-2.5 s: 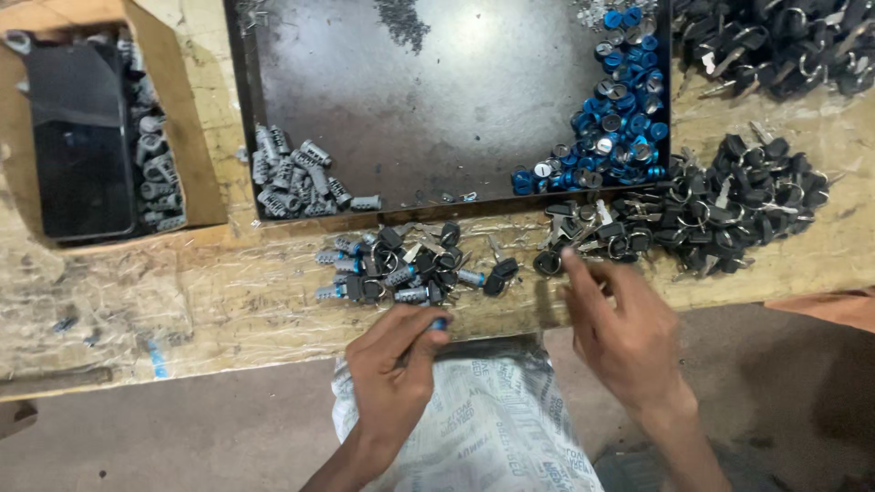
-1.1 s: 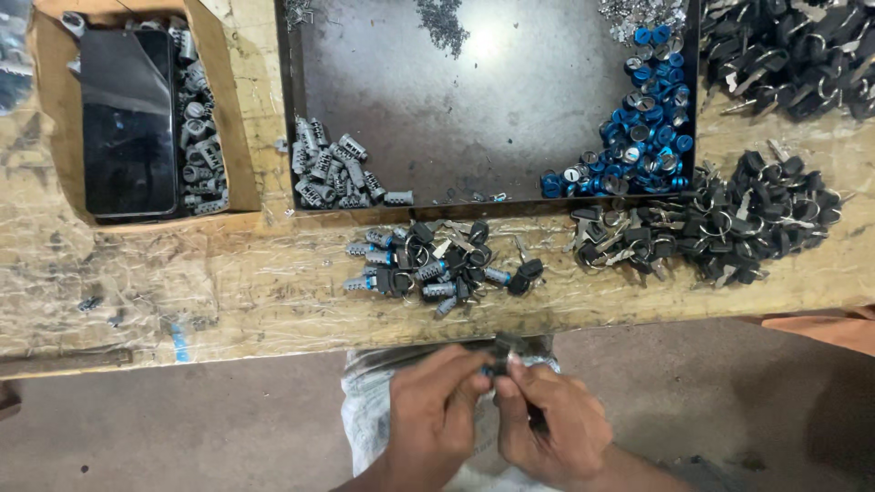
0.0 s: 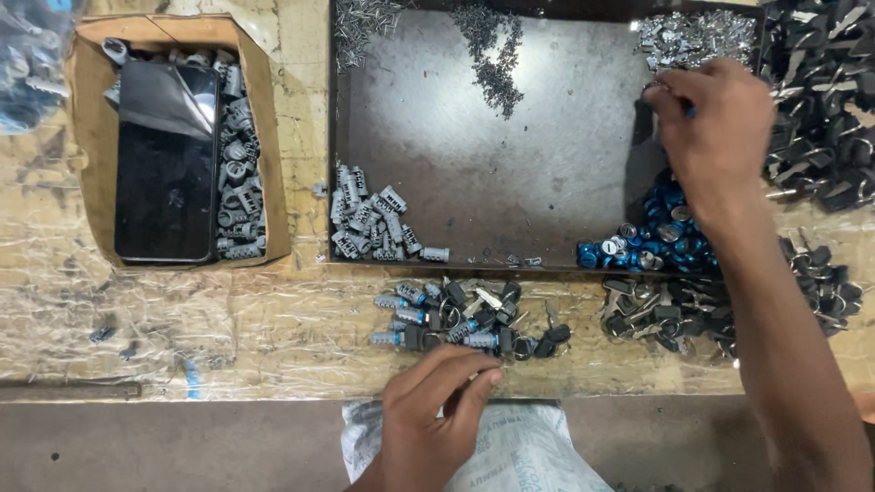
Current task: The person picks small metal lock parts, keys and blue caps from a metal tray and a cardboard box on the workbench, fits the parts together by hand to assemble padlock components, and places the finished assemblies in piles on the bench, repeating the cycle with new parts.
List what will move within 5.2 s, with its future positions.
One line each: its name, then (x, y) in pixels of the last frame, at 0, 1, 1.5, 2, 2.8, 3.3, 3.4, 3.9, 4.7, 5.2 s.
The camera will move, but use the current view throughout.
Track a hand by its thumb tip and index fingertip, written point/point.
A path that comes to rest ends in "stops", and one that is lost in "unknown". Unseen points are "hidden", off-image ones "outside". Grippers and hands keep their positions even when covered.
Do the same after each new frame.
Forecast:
left hand: (493, 372)/(491, 364) (491, 375)/(489, 371) (499, 385)/(508, 392) (446, 359)/(448, 360) (470, 366)/(476, 370) (498, 397)/(499, 389) (498, 394)/(499, 389) (488, 372)/(484, 369) (414, 337)/(420, 344) (425, 334)/(429, 333)
right hand: (661, 92)/(666, 81) (584, 147)/(589, 143) (520, 393)/(517, 375) (572, 139)/(573, 134) (530, 309)/(521, 314) (544, 369)/(525, 360) (542, 370)/(524, 362) (529, 354)/(516, 354) (451, 120)/(448, 110) (429, 54)/(410, 53)

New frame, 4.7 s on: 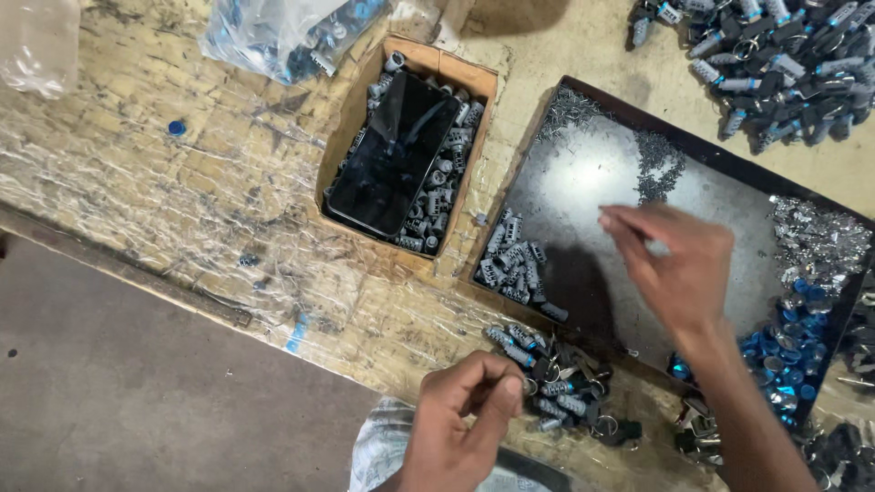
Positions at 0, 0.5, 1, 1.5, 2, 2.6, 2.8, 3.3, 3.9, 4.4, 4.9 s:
grey slotted lock cylinder: (554, 312) (554, 312) (554, 312) (554, 312) (554, 312) (554, 312) (554, 312) (567, 377) (584, 462) stops
left hand: (515, 384)/(516, 393) (503, 386)/(504, 387) (505, 382)/(507, 390) (539, 417)/(552, 421) (551, 453)/(563, 455) (533, 418)/(541, 409) (533, 414)/(541, 412) (500, 387)/(508, 398) (566, 438)/(570, 455) (567, 456)/(562, 467) (563, 455)/(561, 450)
right hand: (606, 219)/(606, 210) (590, 160)/(576, 153) (613, 181)/(613, 176) (550, 433)/(571, 434) (550, 467)/(563, 468) (552, 421)/(559, 413) (553, 425)/(557, 410) (591, 312)/(599, 288) (590, 467)/(604, 450) (573, 471)/(594, 446) (559, 469)/(585, 456)

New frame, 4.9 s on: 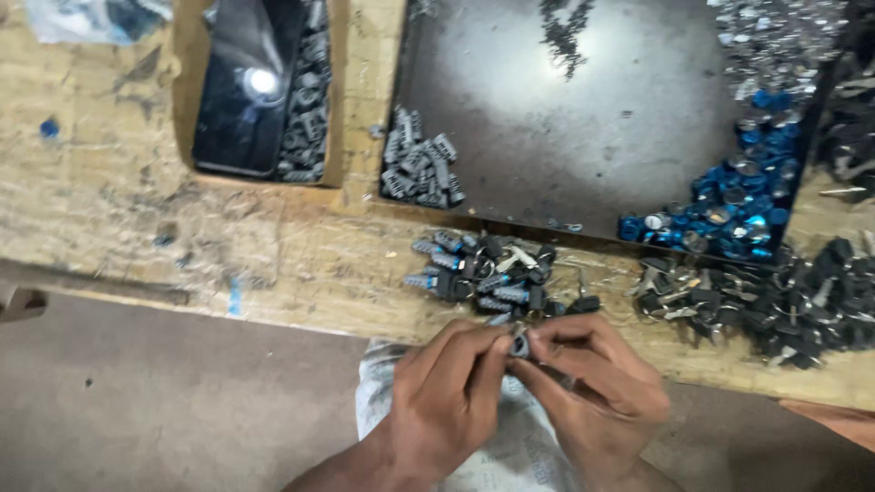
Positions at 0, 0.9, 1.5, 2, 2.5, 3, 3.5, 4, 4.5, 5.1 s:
grey slotted lock cylinder: (518, 344) (484, 331) (494, 344) (515, 377) (532, 385) (551, 408) (548, 408) (491, 354) (507, 346) (473, 358)
blue lock cap: hidden hidden (641, 178) (619, 247) (595, 323) (568, 410) (537, 379) (508, 351) (519, 347) (482, 356)
black-headed keys on a ring: hidden hidden hidden hidden hidden (660, 310) (660, 310) (655, 302) (611, 346) (515, 368)
left hand: (504, 341)/(500, 336) (480, 329)/(478, 321) (490, 341)/(490, 330) (513, 374)/(512, 363) (526, 382)/(525, 373) (531, 414)/(534, 404) (540, 429)/(546, 408) (499, 361)/(493, 339) (515, 354)/(523, 345) (486, 362)/(485, 342)
right hand: (513, 355)/(532, 337) (670, 182)/(683, 190) (642, 190)/(643, 183) (618, 310)/(634, 336) (613, 332)/(617, 308) (550, 410)/(570, 400) (526, 433)/(553, 408) (653, 286)/(692, 284) (630, 350)/(647, 316) (525, 370)/(541, 375)

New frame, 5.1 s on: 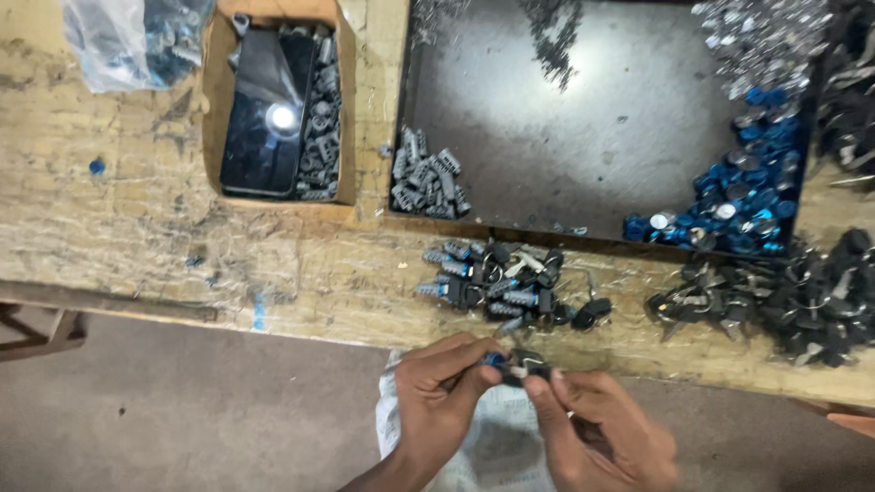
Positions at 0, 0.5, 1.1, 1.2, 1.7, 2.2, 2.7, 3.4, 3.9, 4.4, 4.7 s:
grey slotted lock cylinder: (485, 362) (508, 328) (500, 296) stops
blue lock cap: (494, 359) (515, 325) (521, 296) stops
black-headed keys on a ring: (526, 369) (538, 328) (534, 294) stops
left hand: (500, 367)/(498, 349) (513, 338)/(519, 322) (527, 324)/(522, 304) (538, 335)/(534, 319) (482, 311)/(490, 306) (459, 301)/(467, 306) (534, 328)/(531, 325) (473, 322)/(471, 320) (445, 300)/(447, 312) (435, 288)/(450, 297) (471, 314)/(489, 313)
right hand: (538, 373)/(554, 378) (545, 343)/(552, 343) (629, 150)/(632, 147) (584, 252)/(579, 248) (581, 141)/(575, 127) (573, 117)/(578, 114) (561, 313)/(569, 311) (506, 323)/(526, 302) (494, 44)/(501, 43) (475, 99)/(489, 92) (492, 326)/(514, 317)

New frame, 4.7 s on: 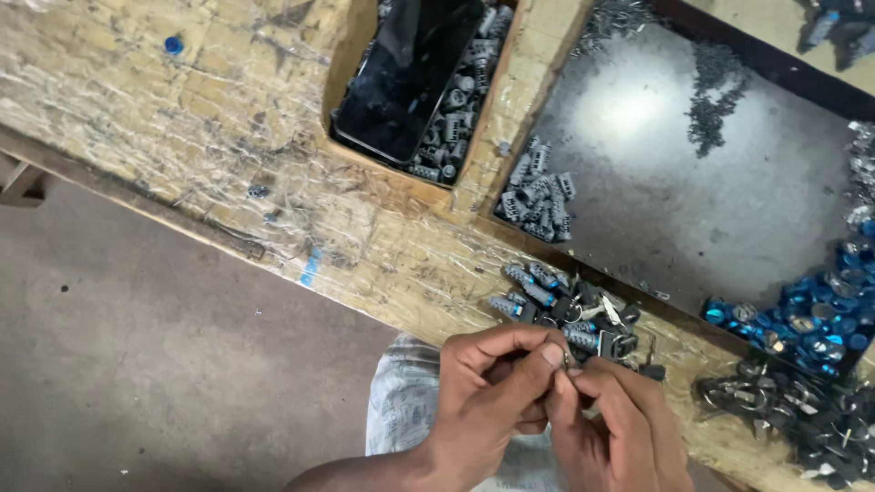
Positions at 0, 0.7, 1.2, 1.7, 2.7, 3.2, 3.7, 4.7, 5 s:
grey slotted lock cylinder: hidden (563, 233) (563, 233) (568, 233) (615, 396) (597, 408) (571, 405) (526, 351) (528, 356)
blue lock cap: hidden hidden hidden hidden hidden hidden hidden (747, 304) (732, 260)
left hand: (550, 352)/(566, 356) (559, 394)/(569, 393) (560, 389)/(570, 387) (509, 337)/(515, 341) (597, 384)/(596, 391) (579, 398)/(564, 398) (555, 392)/(558, 381) (514, 348)/(515, 334) (517, 353)/(519, 343)
right hand: (561, 368)/(590, 369) (585, 404)/(605, 403) (561, 396)/(575, 376) (572, 239)/(589, 229) (608, 403)/(623, 381) (590, 413)/(608, 392) (541, 432)/(577, 416) (757, 308)/(768, 301) (778, 269)/(782, 266)

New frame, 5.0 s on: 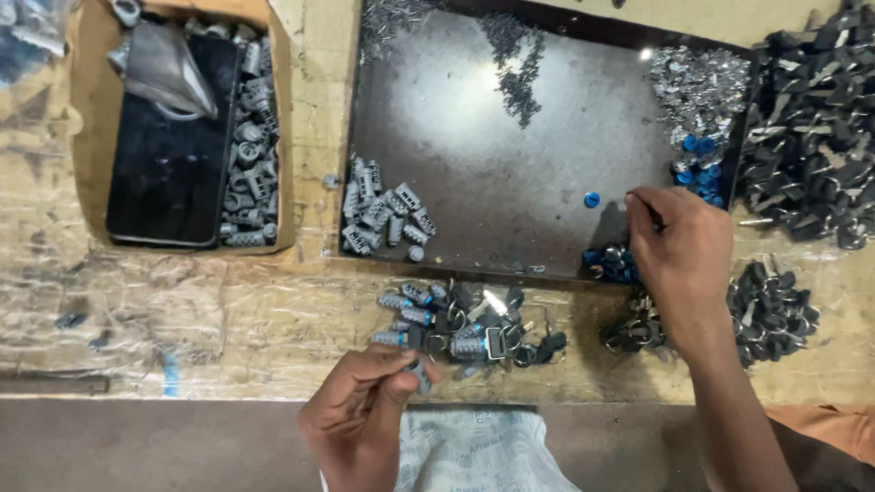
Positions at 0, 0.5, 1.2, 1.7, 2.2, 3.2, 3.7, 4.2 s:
grey slotted lock cylinder: (420, 374) (461, 387) (510, 463) (534, 465) (500, 424) (483, 435) (445, 383) (412, 338)
blue lock cap: (592, 200) (592, 200) (519, 455) (539, 458) (508, 422) (492, 427) (464, 376) (439, 330)
black-headed keys on a ring: (622, 336) (622, 336) (622, 336) (622, 336) (618, 338) (544, 437) (512, 391) (464, 326)
left hand: (416, 371)/(415, 360) (454, 382)/(453, 371) (502, 459)/(499, 453) (547, 459)/(554, 450) (517, 427)/(508, 411) (499, 437)/(500, 421) (485, 396)/(493, 386) (438, 357)/(433, 339)
right hand: (630, 196)/(633, 192) (611, 216)/(608, 183) (525, 451)/(532, 437) (523, 463)/(552, 468) (625, 341)/(644, 324) (538, 438)/(557, 443) (509, 394)/(527, 401) (650, 126)/(655, 118)

